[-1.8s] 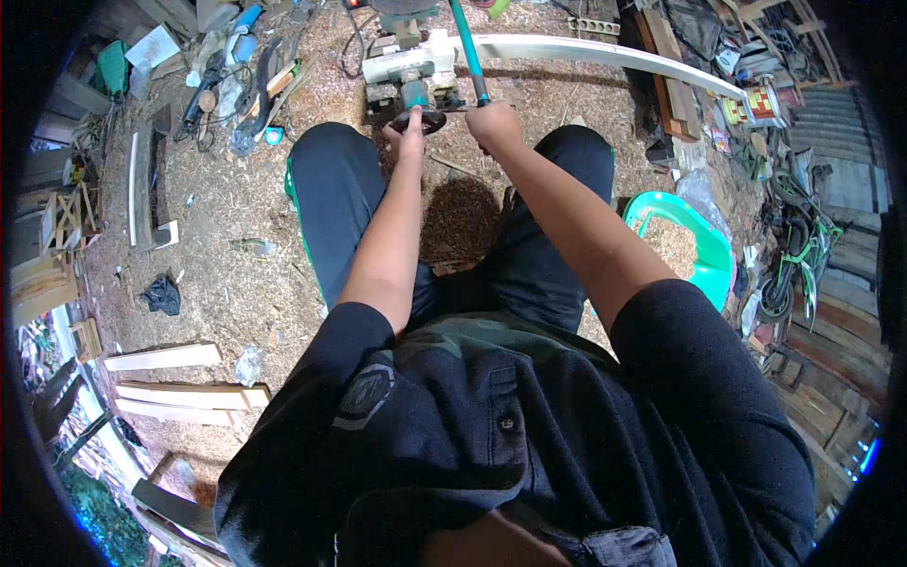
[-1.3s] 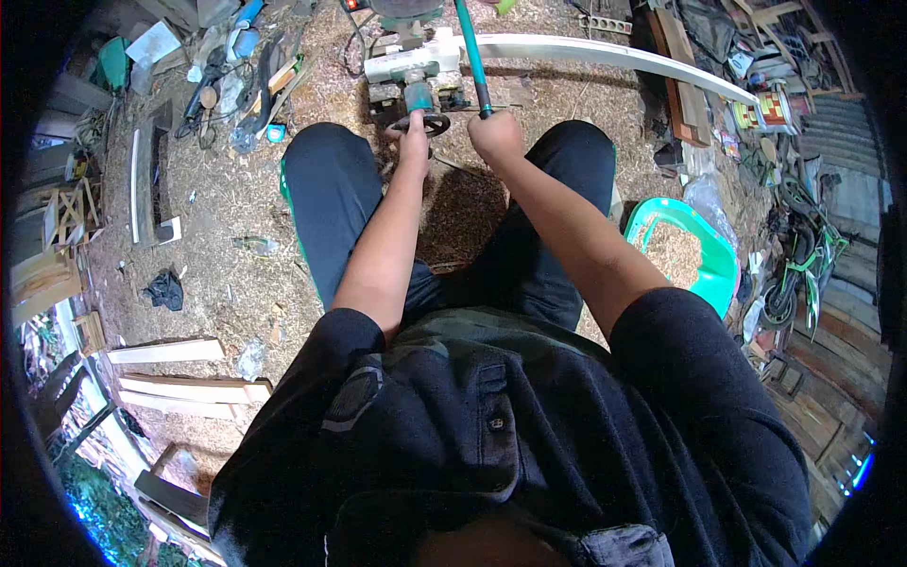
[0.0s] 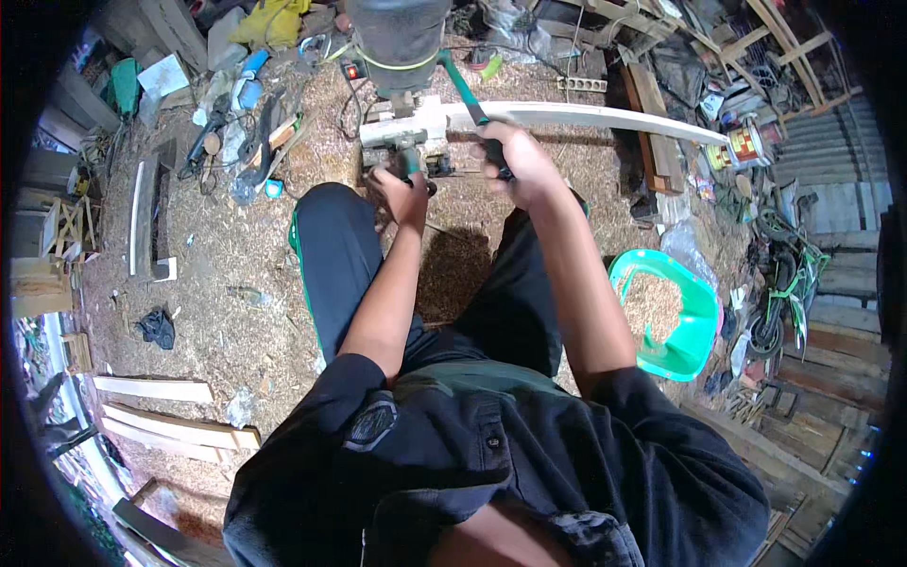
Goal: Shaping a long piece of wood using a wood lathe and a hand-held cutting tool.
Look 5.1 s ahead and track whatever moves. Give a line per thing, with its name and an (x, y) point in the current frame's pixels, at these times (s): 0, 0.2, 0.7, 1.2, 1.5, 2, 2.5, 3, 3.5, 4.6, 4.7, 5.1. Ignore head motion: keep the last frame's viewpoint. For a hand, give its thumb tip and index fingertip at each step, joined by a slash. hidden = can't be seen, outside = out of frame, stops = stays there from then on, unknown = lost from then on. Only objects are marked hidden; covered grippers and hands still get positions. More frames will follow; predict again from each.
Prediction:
green machine lever with black grip: (475, 109) (460, 106) outside hidden hidden hidden hidden hidden hidden hidden hidden hidden
black handwheel with crank handle: (412, 184) (398, 178) (396, 185) (398, 190) (400, 187) (397, 188) stops
left hand: (415, 171)/(389, 165) (402, 168)/(390, 161) (402, 168)/(389, 161) (398, 173)/(385, 162) (416, 192)/(377, 171) (405, 206)/(391, 220) (417, 205)/(401, 219) (413, 209)/(396, 217) (406, 210)/(392, 218) (400, 211)/(383, 216) stops
right hand: (477, 131)/(475, 136) (462, 169)/(476, 143) outside (431, 217)/(434, 211) (437, 213)/(440, 207) (424, 233)/(427, 228) (436, 213)/(438, 216) stops

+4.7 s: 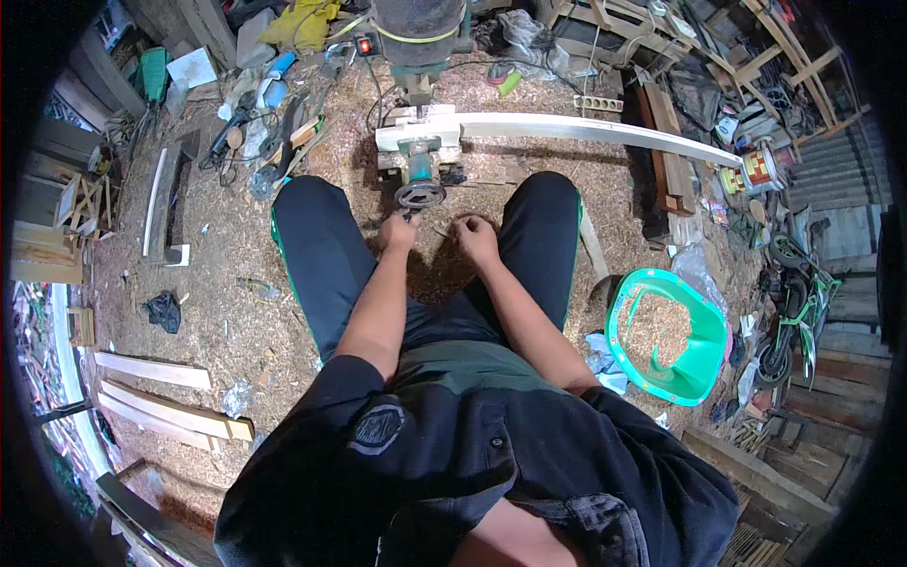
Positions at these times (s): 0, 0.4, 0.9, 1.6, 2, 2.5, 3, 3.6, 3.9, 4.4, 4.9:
green machine lever with black grip: hidden hidden hidden (469, 14) outside outside outside outside (493, 32) (475, 117) (479, 121)
black handwheel with crank handle: (419, 196) (419, 196) (420, 198) (419, 170) (421, 168) (423, 171) (420, 185) (423, 181) stops
left hand: (421, 219)/(404, 222) (422, 216)/(408, 224) (425, 216)/(410, 224) (435, 171)/(420, 156) (441, 167)/(434, 155) (439, 171)/(432, 160) (447, 184)/(424, 163) (448, 185)/(420, 166) (447, 184)/(418, 167) (446, 187)/(422, 166) (436, 179)/(421, 166)
right hand: (458, 221)/(458, 229) (455, 221)/(453, 228) (452, 221)/(449, 227) (492, 32)/(482, 36) outside outside outside outside (550, 8)/(518, 32) (497, 164)/(487, 174) (475, 154)/(488, 173)

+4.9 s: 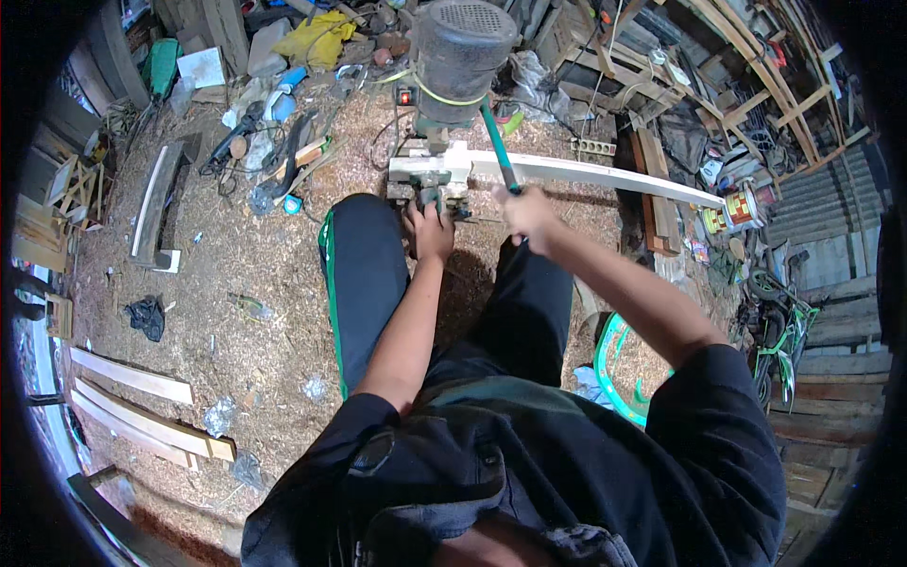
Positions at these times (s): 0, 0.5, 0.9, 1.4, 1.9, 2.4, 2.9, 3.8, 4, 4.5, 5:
green machine lever with black grip: (505, 163) (504, 179) (490, 185) (488, 185) (530, 141) (554, 34) (554, 34) (554, 34) (564, 28) (552, 61) (500, 110)
black handwheel with crank handle: (429, 211) (440, 223) (432, 229) (431, 227) (429, 227) (442, 224) (425, 230) stops
left hand: (445, 214)/(431, 200) (450, 213)/(419, 212) (432, 224)/(402, 216) (434, 223)/(399, 217) (443, 233)/(408, 227) (422, 229)/(393, 226) (401, 226)/(380, 228) (446, 230)/(429, 212) (437, 223)/(426, 205) (438, 228)/(426, 208) (422, 219)/(411, 207)
right hand: (493, 193)/(504, 212) (499, 228)/(501, 235) (483, 230)/(490, 241) (481, 229)/(488, 240) (543, 124)/(526, 110) (493, 151)/(480, 151) (481, 204)/(480, 208) (523, 47)/(533, 39) outside (586, 16)/(556, 31) (508, 105)/(500, 87)

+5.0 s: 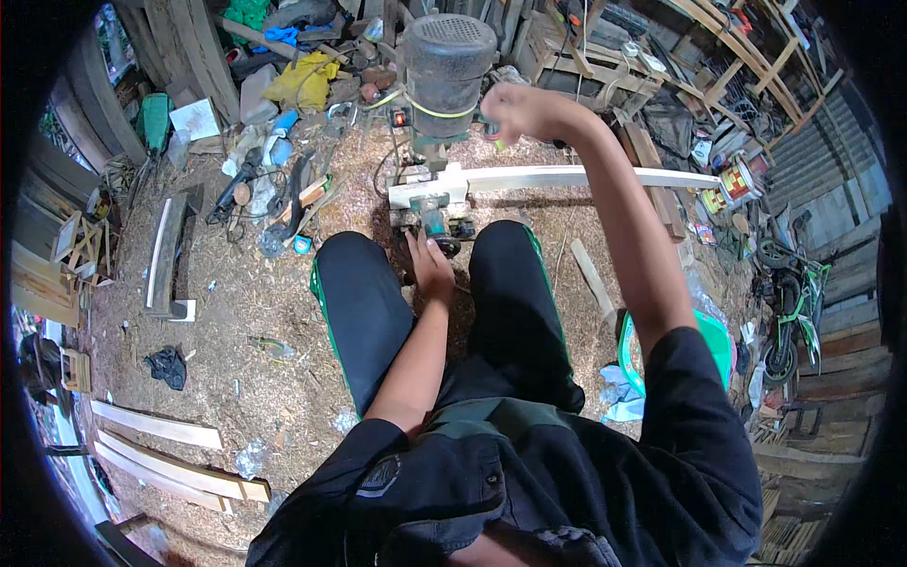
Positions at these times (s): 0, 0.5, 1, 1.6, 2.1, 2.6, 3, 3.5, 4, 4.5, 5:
green machine lever with black grip: (490, 122) (502, 174) (494, 178) (501, 182) (490, 185) (491, 185) (568, 82) (524, 24) (518, 11) stops
left hand: (431, 240)/(419, 230) (421, 237)/(409, 247) (426, 238)/(403, 251) (445, 247)/(417, 259) (429, 248)/(400, 260) (410, 266)/(392, 275) (409, 272)/(399, 277) (410, 276)/(399, 281) (414, 274)/(399, 285) (414, 274)/(401, 285) (402, 280)/(389, 288)
right hand: (496, 117)/(487, 102) (502, 204)/(508, 213) (503, 225)/(511, 238) (501, 234)/(509, 244) (488, 241)/(496, 247) (484, 244)/(492, 244) (544, 73)/(511, 93) (504, 45)/(496, 41) (498, 177)/(475, 192) (498, 258)/(496, 267) (481, 273)/(482, 272)

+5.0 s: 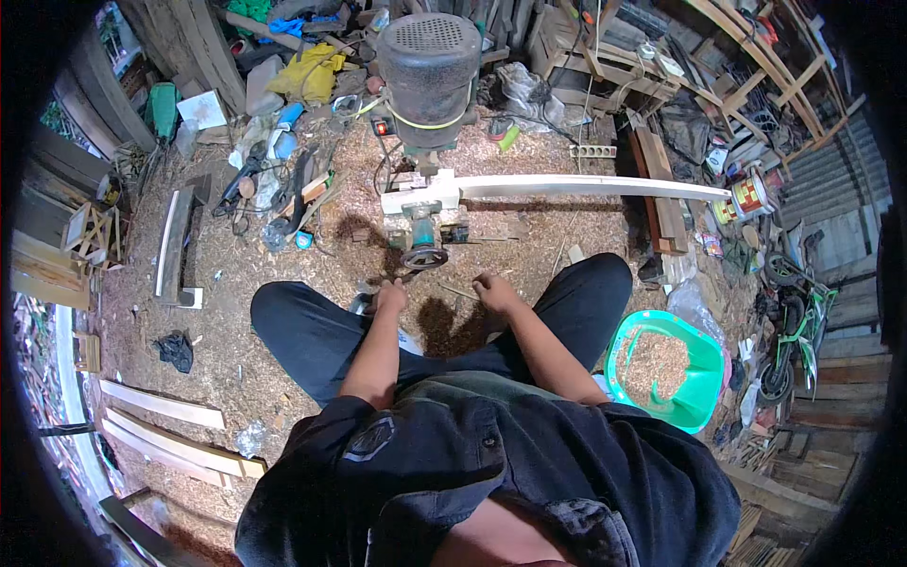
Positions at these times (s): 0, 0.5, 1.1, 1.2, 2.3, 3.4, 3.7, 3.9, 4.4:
green machine lever with black grip: (482, 43) (482, 43) (482, 43) (482, 43) (490, 39) (487, 55) (490, 50) (497, 62) (471, 60)
left hand: (392, 280)/(379, 286) (393, 282)/(380, 284) (395, 271)/(387, 273) (395, 272)/(386, 273) (436, 277)/(417, 244) (441, 275)/(416, 244) (434, 270)/(411, 243) (398, 273)/(381, 265) (395, 281)/(387, 290)
right hand: (466, 280)/(468, 277) (466, 292)/(468, 286) (466, 279)/(470, 275) (465, 275)/(468, 271) outside/(475, 5) outside (504, 3)/(480, 12) (482, 74)/(481, 68) (471, 60)/(470, 61)

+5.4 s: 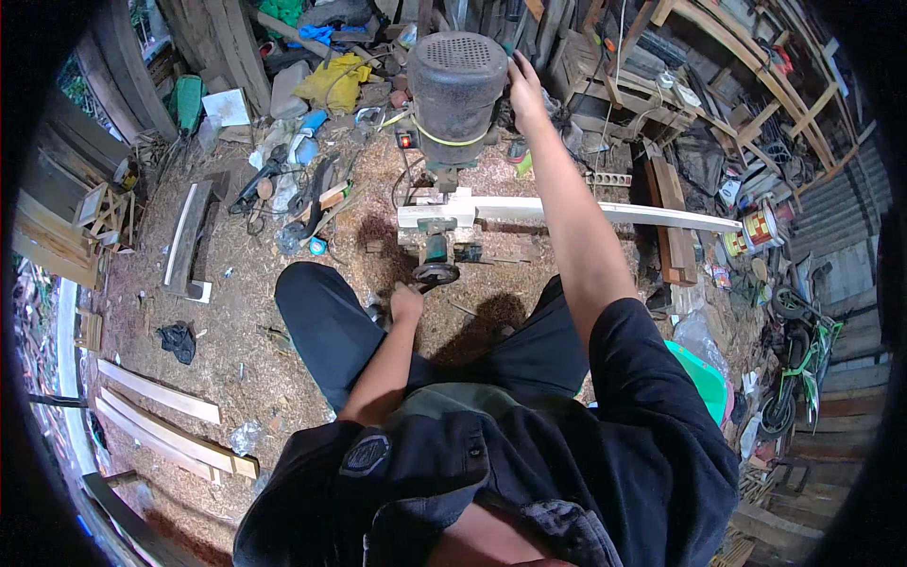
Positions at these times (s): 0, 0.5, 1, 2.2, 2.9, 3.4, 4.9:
green machine lever with black grip: (510, 68) (526, 67) (519, 72) (518, 186) (513, 213) (508, 214) (503, 226)
left hand: (422, 287)/(405, 284) (468, 286)/(447, 253) (469, 289)/(441, 258) (457, 295)/(439, 259) (455, 298)/(441, 262) (459, 296)/(440, 259) (430, 299)/(402, 297)
right hand: (511, 57)/(513, 53) (554, 37)/(521, 31) (568, 24)/(530, 14) (544, 193)/(530, 202) (506, 239)/(514, 249) (505, 248)/(515, 257) (499, 275)/(512, 269)

